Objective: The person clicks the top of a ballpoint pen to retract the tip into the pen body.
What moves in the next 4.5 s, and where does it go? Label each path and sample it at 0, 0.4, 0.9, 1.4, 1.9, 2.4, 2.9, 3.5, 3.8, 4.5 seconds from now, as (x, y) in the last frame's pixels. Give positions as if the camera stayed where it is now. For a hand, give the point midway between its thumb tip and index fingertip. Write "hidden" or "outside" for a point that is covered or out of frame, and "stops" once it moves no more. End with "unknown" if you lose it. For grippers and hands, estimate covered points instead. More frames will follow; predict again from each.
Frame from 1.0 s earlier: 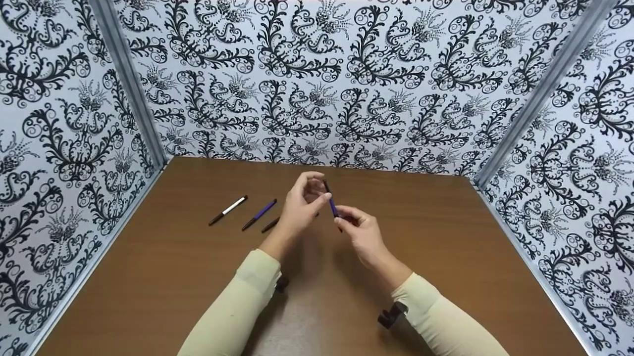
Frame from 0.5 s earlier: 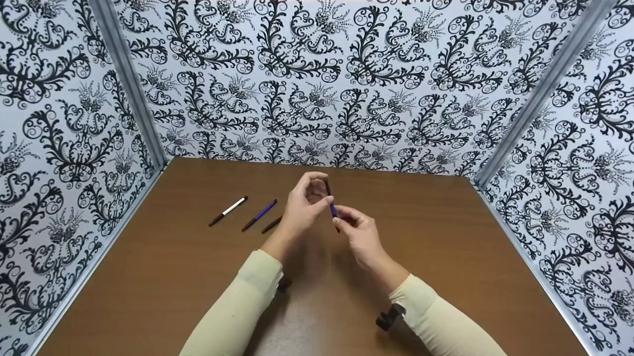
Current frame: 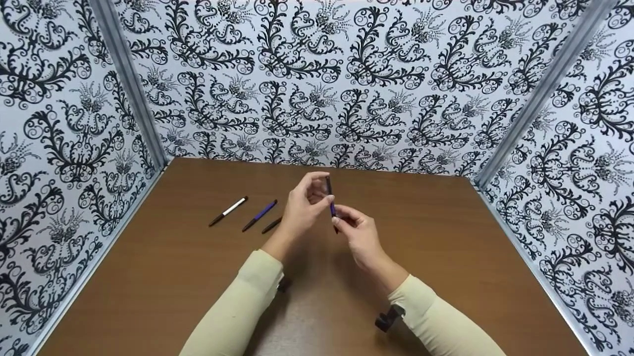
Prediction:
blue ballpoint pen: (332, 206) (332, 204) (332, 204) (333, 202) (333, 204) (343, 207) (349, 210) (353, 214) stops
left hand: (333, 188) (334, 187) (334, 187) (334, 185) (334, 187) (328, 200) (315, 210) (303, 212) stops
right hand: (333, 216) (333, 215) (333, 214) (334, 214) (337, 216) (348, 217) (355, 220) (361, 224) stops

